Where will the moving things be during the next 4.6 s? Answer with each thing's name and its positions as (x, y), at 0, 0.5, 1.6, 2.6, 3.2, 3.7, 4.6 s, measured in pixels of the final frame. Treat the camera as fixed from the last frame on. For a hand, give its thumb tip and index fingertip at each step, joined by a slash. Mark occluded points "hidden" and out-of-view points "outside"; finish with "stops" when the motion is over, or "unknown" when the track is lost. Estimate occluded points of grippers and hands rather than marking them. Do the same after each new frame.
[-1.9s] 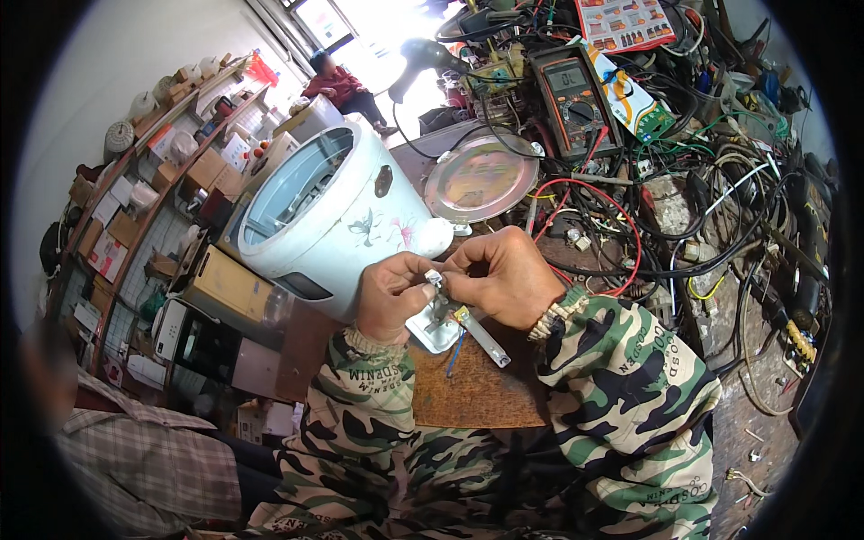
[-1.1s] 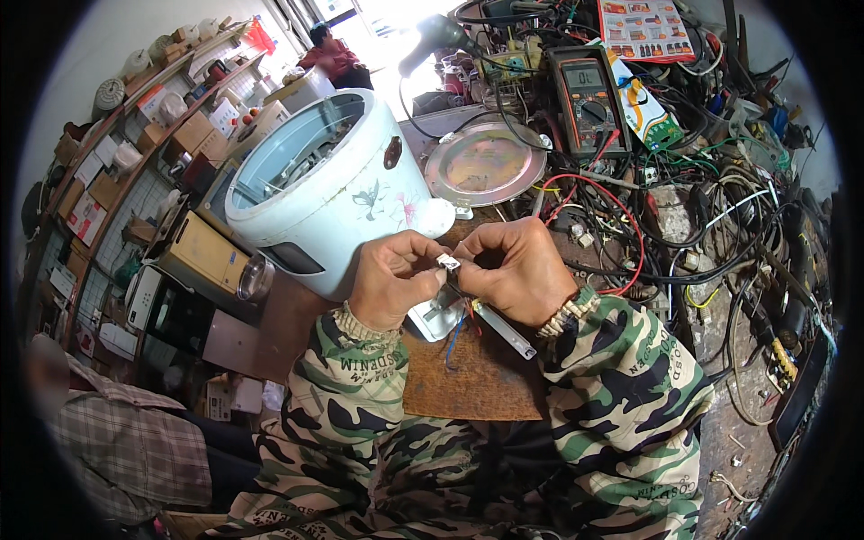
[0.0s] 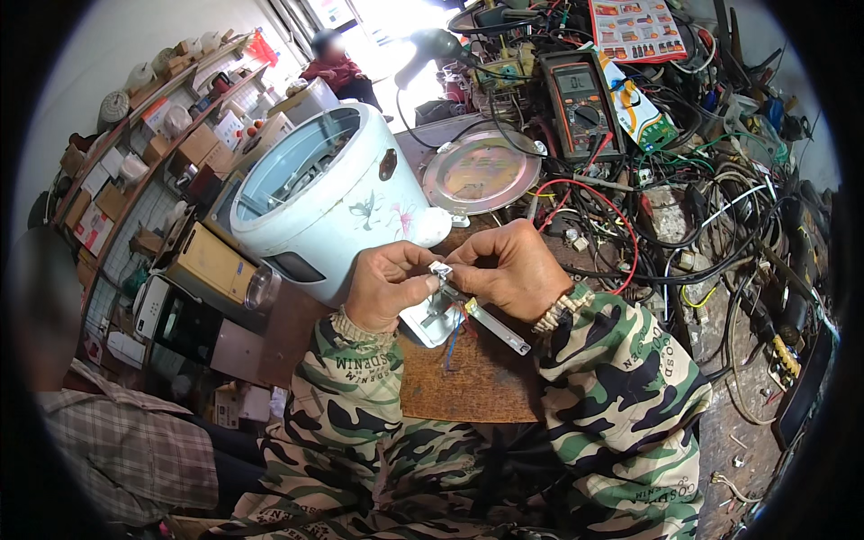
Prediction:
metal switch lever assembly with white panel and wires: (463, 304) (463, 303) (456, 300) (448, 301) (436, 305) (443, 302) (457, 301)
left hand: (434, 279)/(440, 264) (435, 278)/(440, 262) (426, 275)/(431, 258) (423, 275)/(429, 257) (414, 277)/(422, 263) (418, 277)/(426, 260) (430, 277)/(434, 261)

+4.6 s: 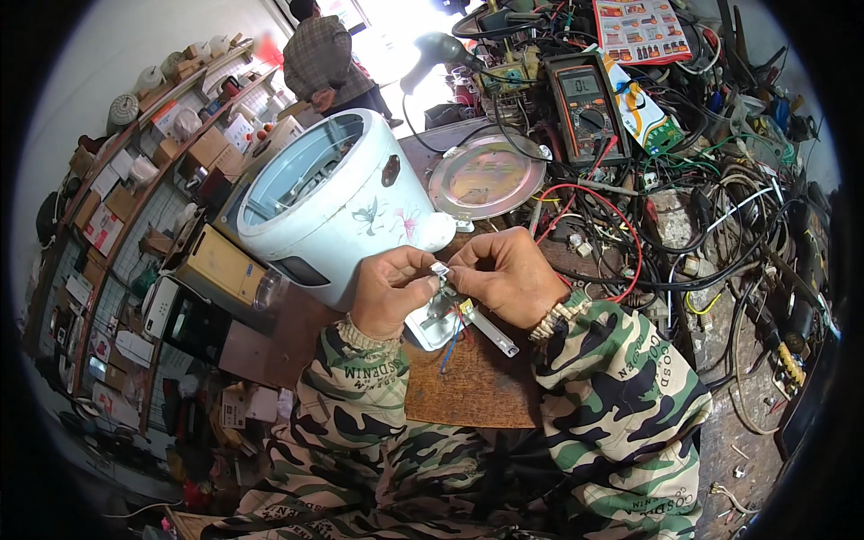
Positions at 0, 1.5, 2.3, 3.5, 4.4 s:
right hand: (454, 276)/(457, 281) (451, 273)/(460, 279) (540, 232)/(539, 228) (506, 250)/(510, 242) (479, 271)/(481, 261)

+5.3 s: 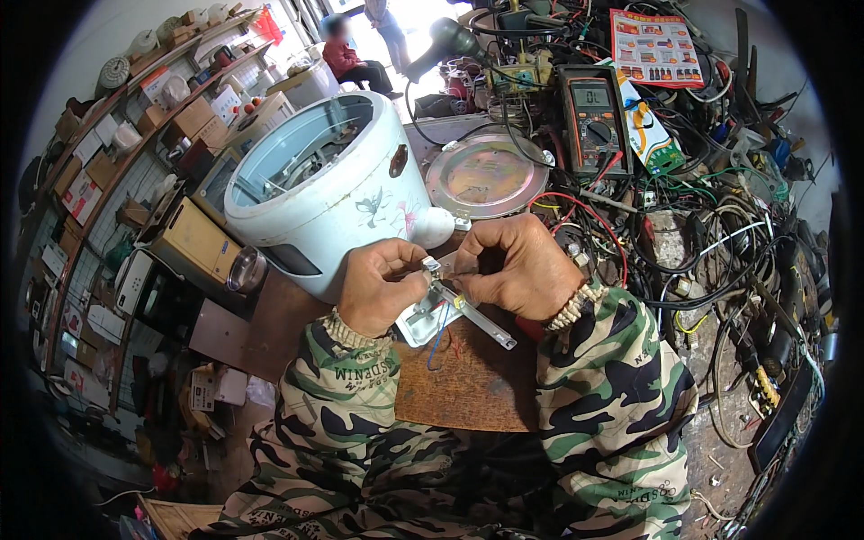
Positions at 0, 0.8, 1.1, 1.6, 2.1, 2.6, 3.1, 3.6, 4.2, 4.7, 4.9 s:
metal switch lever assembly with white panel and wires: (454, 300) (450, 302) (453, 300) (452, 300) (458, 297) (445, 307) (447, 305) (446, 304) (442, 301) (431, 299) (428, 297)
thin flat metal file: (452, 271) (448, 271) (446, 271) (468, 256) (481, 267) hidden hidden hidden hidden hidden hidden
left hand: (426, 276)/(429, 262) (424, 276)/(426, 262) (422, 279)/(426, 261) (425, 278)/(426, 263) (427, 278)/(428, 262) (417, 281)/(423, 264) (421, 278)/(424, 263) (421, 273)/(427, 259) (419, 272)/(425, 259) (413, 272)/(422, 258) (409, 271)/(420, 256)
right hand: (462, 287)/(466, 275) (449, 295)/(456, 281) (453, 289)/(458, 275) (474, 268)/(484, 262) (481, 262)/(492, 255) (445, 281)/(446, 275) (446, 278)/(446, 277) (447, 276)/(446, 275) (444, 274)/(446, 277) (437, 272)/(439, 276) (435, 273)/(439, 278)

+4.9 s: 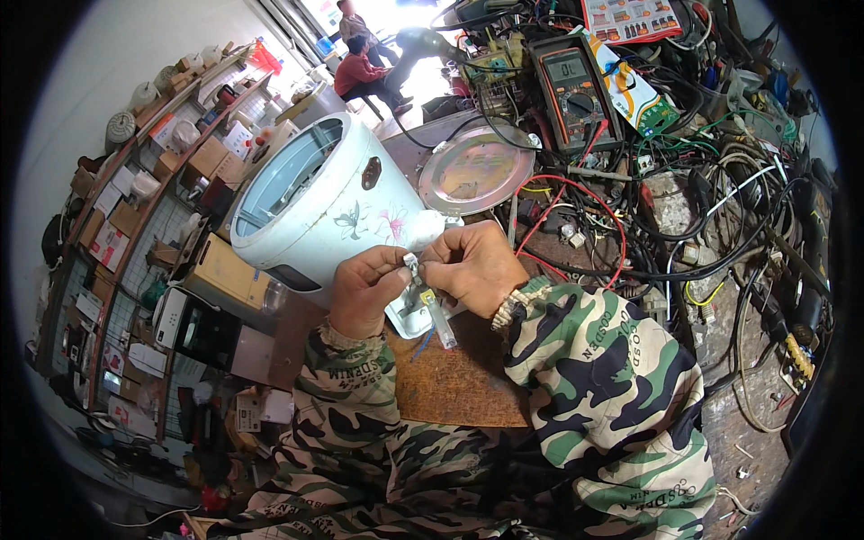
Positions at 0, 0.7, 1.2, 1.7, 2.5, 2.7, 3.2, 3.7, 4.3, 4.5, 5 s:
thin flat metal file: hidden hidden hidden (468, 228) (446, 223) stops
left hand: (404, 274)/(414, 259) (409, 272)/(417, 258) (414, 275)/(419, 262) (405, 274)/(415, 262) (399, 278)/(409, 268) (403, 277)/(409, 264) (386, 268)/(393, 250) (396, 271)/(402, 251) stops
right hand: (428, 273)/(433, 277) (427, 269)/(431, 270) (429, 273)/(432, 274) (515, 189)/(515, 188) (506, 247)/(511, 238) (497, 250)/(502, 241) (463, 333)/(457, 326) (456, 341)/(458, 330) (448, 339)/(447, 332) (444, 341)/(442, 331) (476, 323)/(462, 310)

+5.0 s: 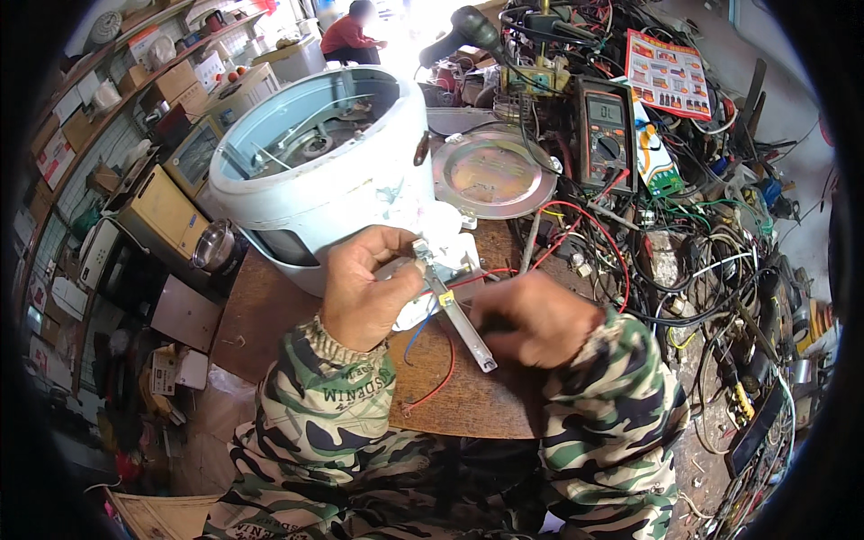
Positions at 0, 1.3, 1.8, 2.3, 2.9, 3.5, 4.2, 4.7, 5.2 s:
metal switch lever assembly with white panel and wires: (443, 296) (462, 313) (466, 316) stops
left hand: (412, 266)/(418, 245) (437, 280)/(441, 262) (440, 284)/(445, 264) stops
right hand: (488, 334)/(475, 318) (458, 276)/(458, 261) (460, 279)/(460, 261) (462, 284)/(466, 265) (463, 279)/(461, 267) (466, 282)/(467, 280) (463, 286)/(467, 274) (473, 287)/(469, 273) (471, 288)/(467, 272)

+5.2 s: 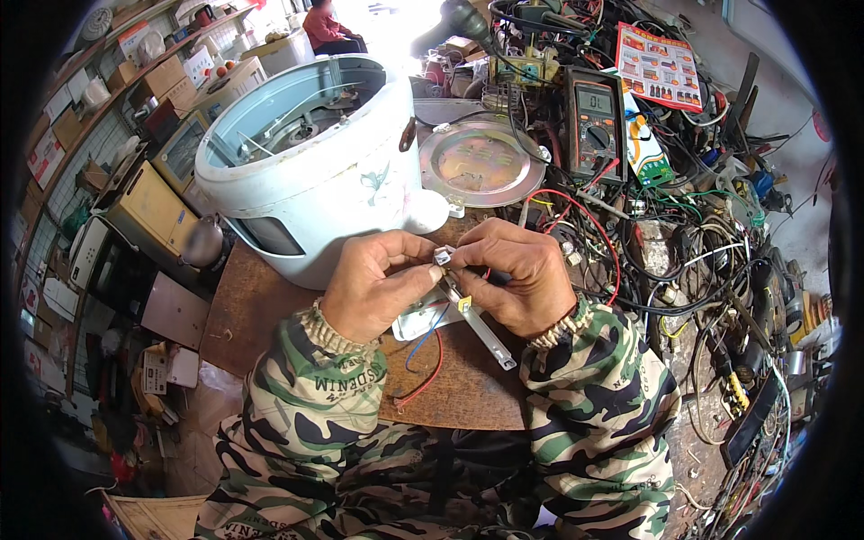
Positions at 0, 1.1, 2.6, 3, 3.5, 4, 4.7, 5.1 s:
metal switch lever assembly with white panel and wires: (460, 302) (447, 308) (444, 307) (447, 308) (450, 307) (446, 310) (433, 299) (431, 304)
left hand: (434, 272)/(439, 257) (429, 276)/(435, 260) (426, 272)/(434, 259) (428, 272)/(434, 260) (431, 274)/(435, 260) (428, 276)/(436, 259) (410, 265)/(420, 253) (413, 269)/(420, 258)
right hand: (462, 276)/(457, 259) (453, 288)/(439, 250) (454, 273)/(444, 253) (455, 273)/(447, 258) (455, 271)/(449, 259) (452, 274)/(444, 259) (545, 240)/(539, 230) (517, 260)/(512, 242)

